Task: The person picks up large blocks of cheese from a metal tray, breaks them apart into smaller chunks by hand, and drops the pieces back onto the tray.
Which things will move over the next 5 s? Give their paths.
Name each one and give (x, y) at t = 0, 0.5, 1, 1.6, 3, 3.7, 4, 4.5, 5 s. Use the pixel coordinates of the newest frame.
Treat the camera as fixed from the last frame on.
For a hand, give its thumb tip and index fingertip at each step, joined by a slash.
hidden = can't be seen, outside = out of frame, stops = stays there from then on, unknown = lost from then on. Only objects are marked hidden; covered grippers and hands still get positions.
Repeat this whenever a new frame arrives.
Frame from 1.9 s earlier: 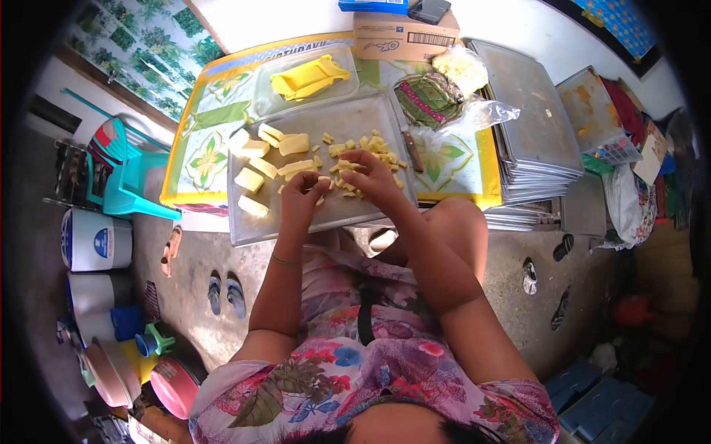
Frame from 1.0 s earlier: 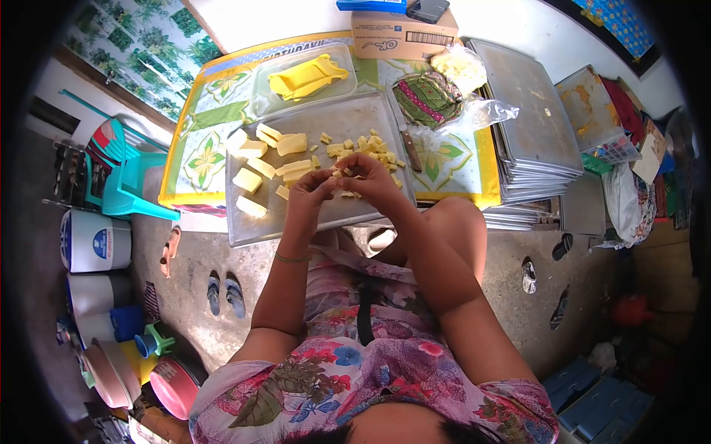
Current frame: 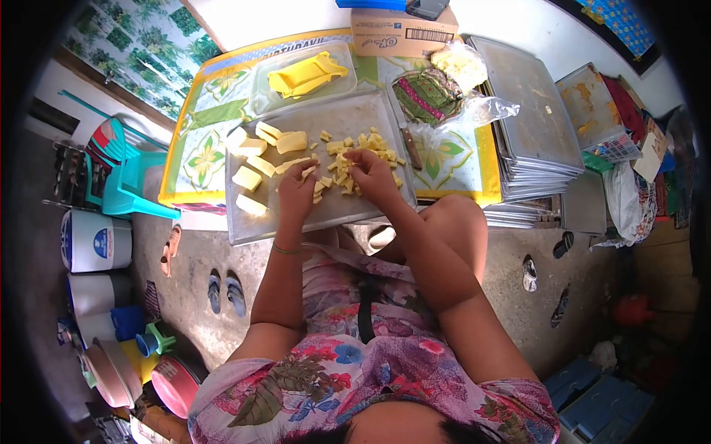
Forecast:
yellow cheese slice: (319, 188) (317, 191) (311, 188) (332, 175) (336, 172) hidden hidden hidden hidden
yellow cheese slice: hidden hidden hidden hidden hidden (316, 196) (313, 194) (323, 182) (325, 182)
left hand: (318, 174)/(315, 162) (323, 204)/(312, 183) (322, 193)/(309, 179) (320, 178)/(323, 175) (323, 177)/(326, 168) (319, 207)/(319, 181) (308, 204)/(306, 188) (317, 181)/(313, 180) (318, 179)/(316, 174)
right hand: (352, 168)/(347, 156) (352, 165)/(349, 156) (339, 175)/(340, 161) (332, 186)/(332, 181) (343, 178)/(339, 168) (347, 173)/(341, 156) (346, 173)/(342, 160) (329, 191)/(325, 168) (336, 183)/(333, 161)

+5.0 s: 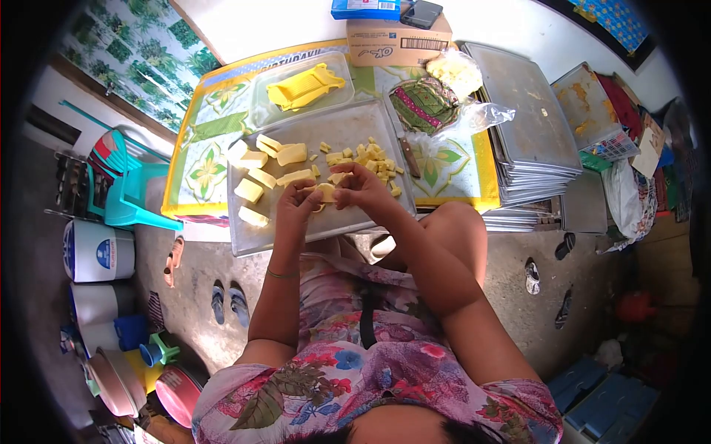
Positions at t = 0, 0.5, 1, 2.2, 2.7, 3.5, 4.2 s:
yellow cheese slice: (325, 193) (325, 192) (329, 191) (336, 188) (339, 187) hidden hidden
left hand: (318, 190)/(316, 185) (317, 189)/(315, 187) (322, 190)/(320, 188) (327, 193)/(328, 190) (324, 192)/(327, 191) (328, 211)/(324, 189) (322, 213)/(306, 200)
right hand: (336, 194)/(332, 172) (335, 197)/(329, 173) (338, 192)/(338, 183) (342, 187)/(339, 175) (335, 198)/(334, 182) (351, 173)/(348, 151) (354, 172)/(351, 155)

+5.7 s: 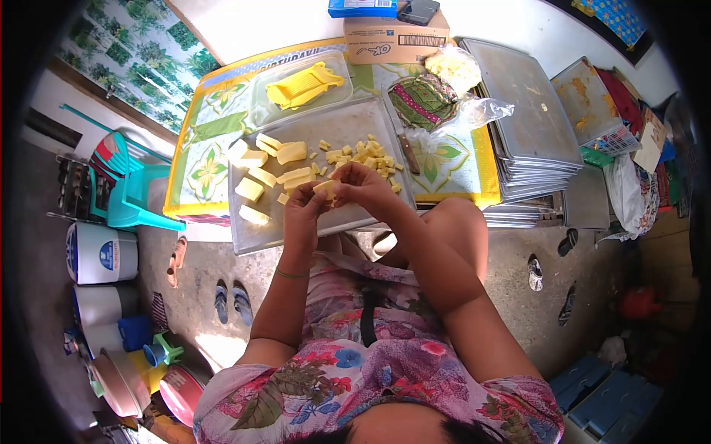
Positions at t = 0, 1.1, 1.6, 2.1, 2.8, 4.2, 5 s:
large yellow cheese block: (295, 178) (295, 178) (295, 178) (295, 178) (296, 176) (325, 183) (331, 179)
thick yellow cheese slab: hidden hidden hidden hidden hidden (316, 186) (279, 188)
left hand: (320, 191)/(321, 184) (323, 189)/(331, 182) (323, 190)/(331, 182) (319, 185)/(317, 168) (306, 187)/(286, 173) (309, 180)/(309, 173) (339, 195)/(329, 181)
right hand: (337, 185)/(334, 178) (339, 188)/(339, 178) (338, 188)/(336, 177) (341, 184)/(334, 161) (345, 177)/(339, 157) (335, 193)/(333, 162) (334, 181)/(340, 166)

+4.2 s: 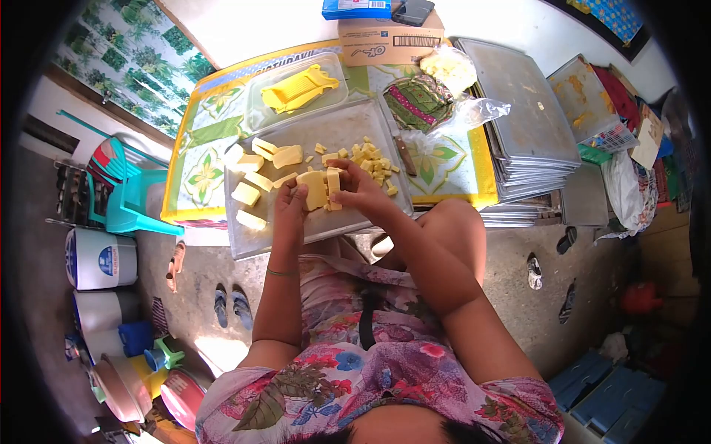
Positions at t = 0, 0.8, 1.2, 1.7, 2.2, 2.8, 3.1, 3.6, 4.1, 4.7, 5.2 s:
large yellow cheese block: (320, 189) (327, 184) (321, 194) (317, 198) (319, 213) (325, 302) (330, 329) (335, 339) (306, 347) (348, 276) (296, 222)
thick yellow cheese slab: (312, 190) (276, 192) stops
left hand: (305, 185)/(305, 177) (335, 199)/(325, 184) (316, 198)/(314, 185) (313, 198)/(313, 184) (323, 208)/(325, 197) (332, 286)/(335, 268) (340, 307)/(338, 287) (344, 309)/(345, 289) (315, 309)/(317, 282) (278, 229)/(269, 219) (300, 212)/(308, 201)
right hand: (331, 197)/(329, 166) (330, 185)/(335, 169) (334, 193)/(331, 175) (336, 188)/(331, 179) (338, 192)/(336, 191) (352, 286)/(349, 268) (350, 306)/(347, 283) (362, 302)/(358, 285) (334, 309)/(330, 283) (352, 254)/(349, 241) (312, 202)/(314, 185)

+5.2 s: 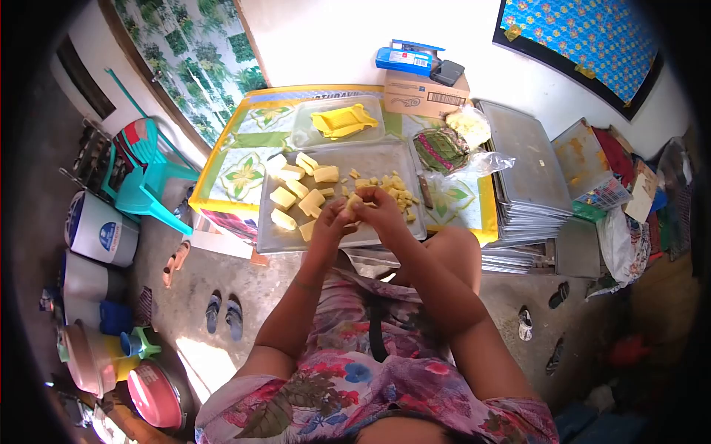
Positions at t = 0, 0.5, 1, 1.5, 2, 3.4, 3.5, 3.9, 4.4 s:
left hand: (344, 210)/(350, 205) (353, 202)/(354, 198) stops
right hand: (356, 205)/(358, 193) (364, 204)/(362, 195) (373, 199)/(368, 197) (374, 197)/(370, 196) (373, 200)/(372, 198) stops

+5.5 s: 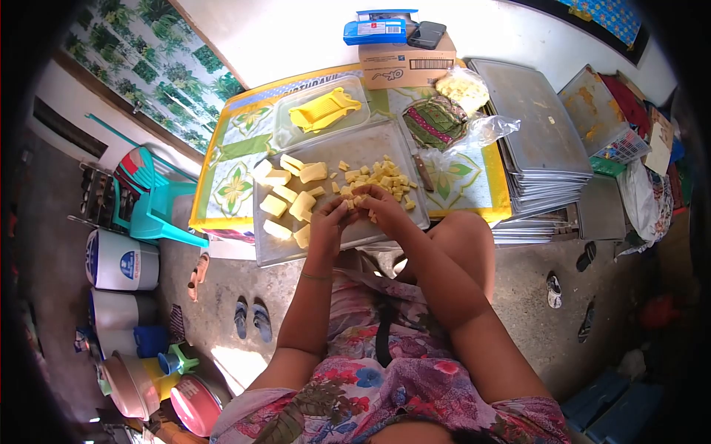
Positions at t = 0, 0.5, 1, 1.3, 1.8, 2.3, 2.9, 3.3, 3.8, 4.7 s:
left hand: (343, 204)/(348, 198) (345, 209)/(347, 203) (343, 212)/(344, 206) (342, 210)/(341, 203) (349, 167)/(345, 164) (351, 179)/(351, 171) (340, 183)/(343, 182) (343, 185)/(344, 181) stops
right hand: (358, 200)/(355, 192) (354, 209)/(354, 196) (351, 213)/(353, 200) (350, 207)/(350, 195) (369, 161)/(371, 159) (371, 160)/(371, 156) (357, 179)/(354, 175) (356, 184)/(357, 178) (355, 181)/(356, 174) (351, 183)/(350, 176)

